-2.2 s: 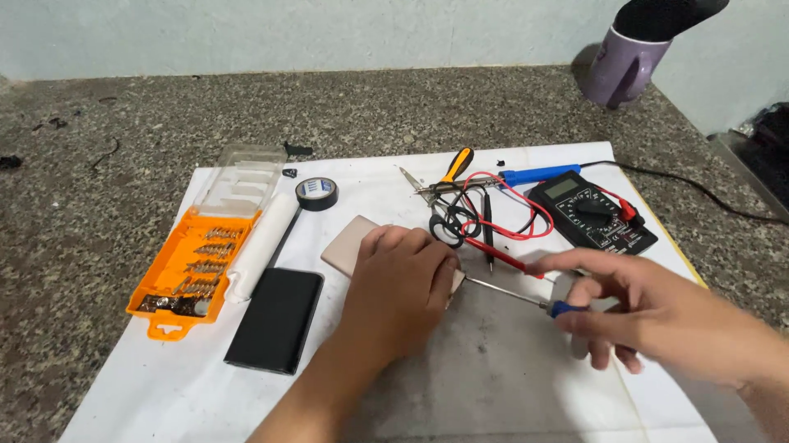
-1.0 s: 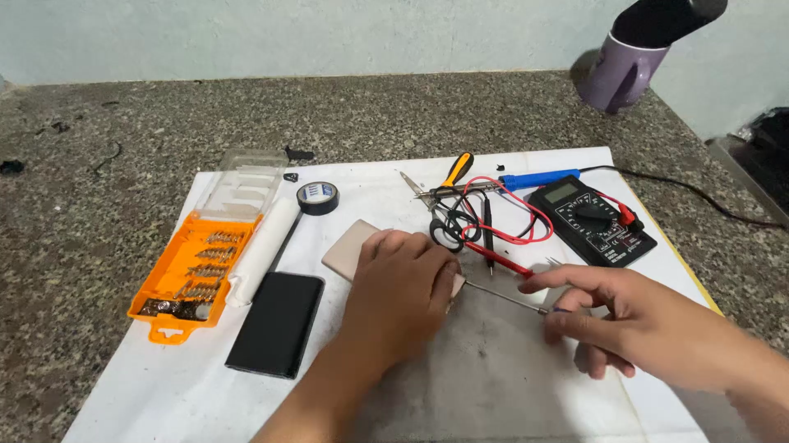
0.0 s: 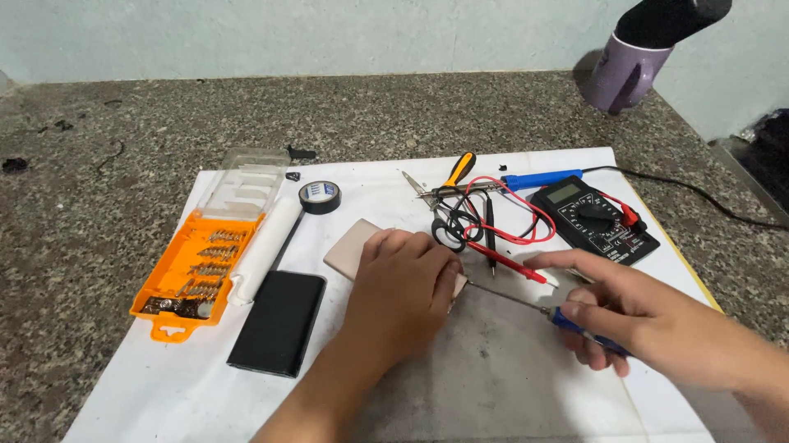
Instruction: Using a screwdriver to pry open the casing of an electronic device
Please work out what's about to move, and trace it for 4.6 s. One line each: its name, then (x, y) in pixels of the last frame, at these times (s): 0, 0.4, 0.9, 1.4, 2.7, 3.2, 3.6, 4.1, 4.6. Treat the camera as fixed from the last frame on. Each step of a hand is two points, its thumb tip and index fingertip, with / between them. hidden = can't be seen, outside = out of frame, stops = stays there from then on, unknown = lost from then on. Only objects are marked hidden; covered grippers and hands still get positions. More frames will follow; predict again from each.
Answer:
blue-handled screwdriver: (551, 314) (551, 310) (551, 312) (551, 317) (551, 306) (552, 305) (556, 308) (553, 309) (554, 290)
left hand: (451, 267)/(452, 275) (449, 267)/(450, 274) (448, 273)/(455, 271) (446, 272)/(456, 275) (448, 273)/(456, 275) (426, 266)/(436, 255) (406, 252)/(406, 246) (405, 251)/(408, 247) (410, 250)/(412, 236)
right hand: (563, 300)/(518, 270) (560, 320)/(521, 273) (564, 311)/(520, 272) (561, 309)/(512, 267) (559, 328)/(525, 273) (566, 311)/(529, 270) (553, 300)/(536, 307) (554, 326)/(530, 290) (564, 296)/(539, 292)

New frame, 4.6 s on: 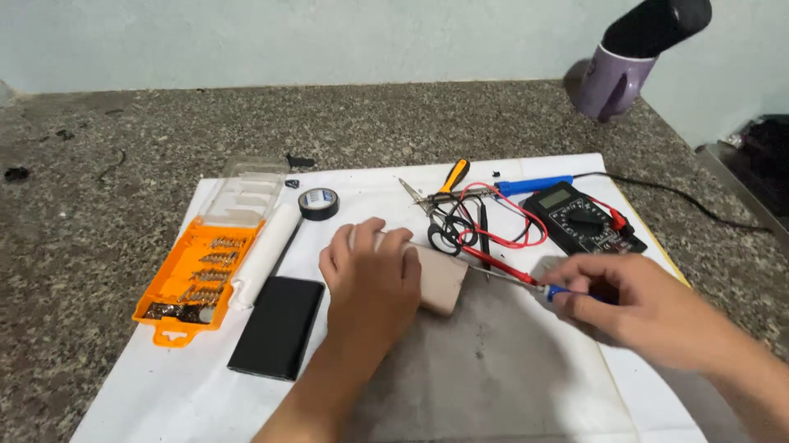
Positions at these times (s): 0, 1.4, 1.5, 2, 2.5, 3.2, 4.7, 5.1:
left hand: (408, 254)/(410, 240) (418, 254)/(423, 260) stops
right hand: (557, 297)/(533, 293) (558, 313)/(527, 279) (555, 311)/(527, 274) (551, 298)/(528, 292) (555, 292)/(528, 277) (552, 297)/(528, 304) (566, 310)/(530, 263) (575, 288)/(531, 260)

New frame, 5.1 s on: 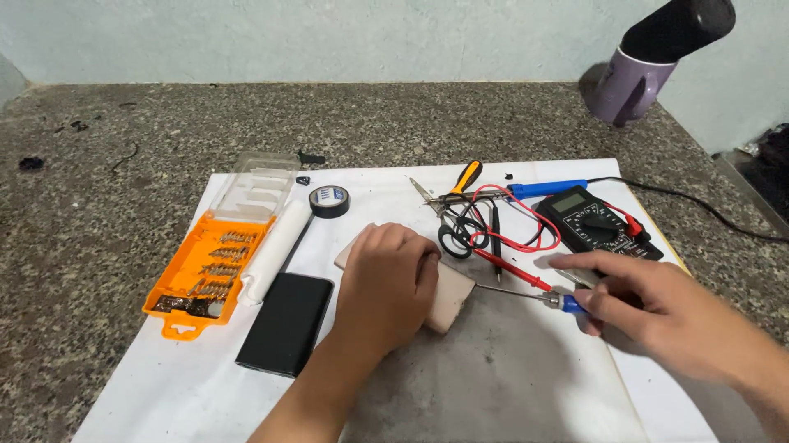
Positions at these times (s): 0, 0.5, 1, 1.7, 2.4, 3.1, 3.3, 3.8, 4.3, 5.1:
right hand: (588, 294)/(543, 264) (563, 318)/(531, 268) (565, 307)/(543, 251) (573, 297)/(535, 273) (590, 300)/(549, 296) (576, 299)/(550, 297) (569, 310)/(548, 298) (567, 309)/(535, 289) (585, 311)/(543, 282) (581, 309)/(543, 269)

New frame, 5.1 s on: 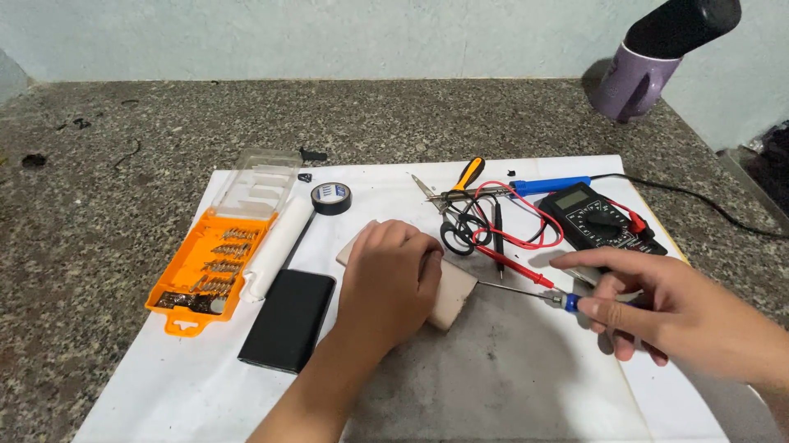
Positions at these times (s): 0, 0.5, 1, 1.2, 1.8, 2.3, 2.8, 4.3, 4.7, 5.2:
right hand: (582, 306)/(545, 266) (577, 292)/(543, 274) (577, 284)/(543, 271) (580, 292)/(542, 264) (578, 295)/(539, 279) (581, 294)/(541, 284) (582, 295)/(541, 287) (584, 297)/(544, 287) (562, 329)/(534, 298) (573, 309)/(537, 288)

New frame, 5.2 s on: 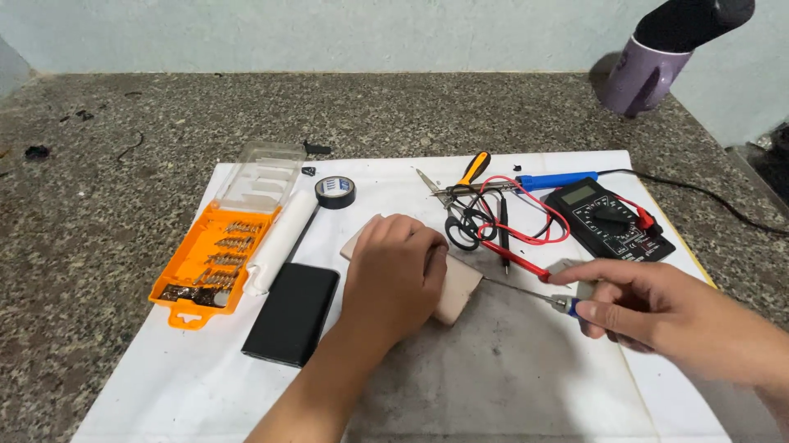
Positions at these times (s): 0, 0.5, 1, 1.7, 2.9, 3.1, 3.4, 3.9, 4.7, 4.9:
right hand: (578, 304)/(542, 284) (574, 314)/(569, 314) (576, 303)/(550, 291) (581, 316)/(542, 279) (579, 312)/(545, 297) (567, 325)/(540, 304) (588, 311)/(542, 280) (579, 292)/(538, 280) (575, 316)/(542, 284) (584, 309)/(544, 280)

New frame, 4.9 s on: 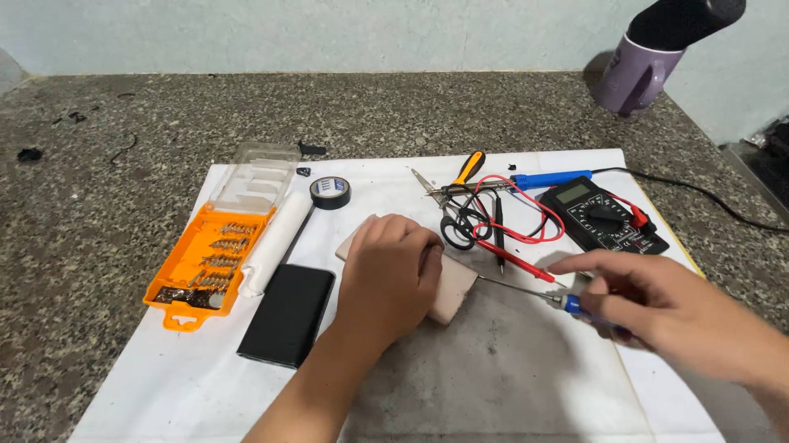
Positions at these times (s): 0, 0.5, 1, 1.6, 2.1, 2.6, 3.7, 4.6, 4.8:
right hand: (580, 308)/(541, 279) (563, 318)/(539, 292) (567, 315)/(537, 286) (569, 305)/(543, 271) (573, 301)/(541, 283) (580, 303)/(543, 254) (568, 311)/(545, 287) (577, 291)/(538, 278) (568, 315)/(537, 272)

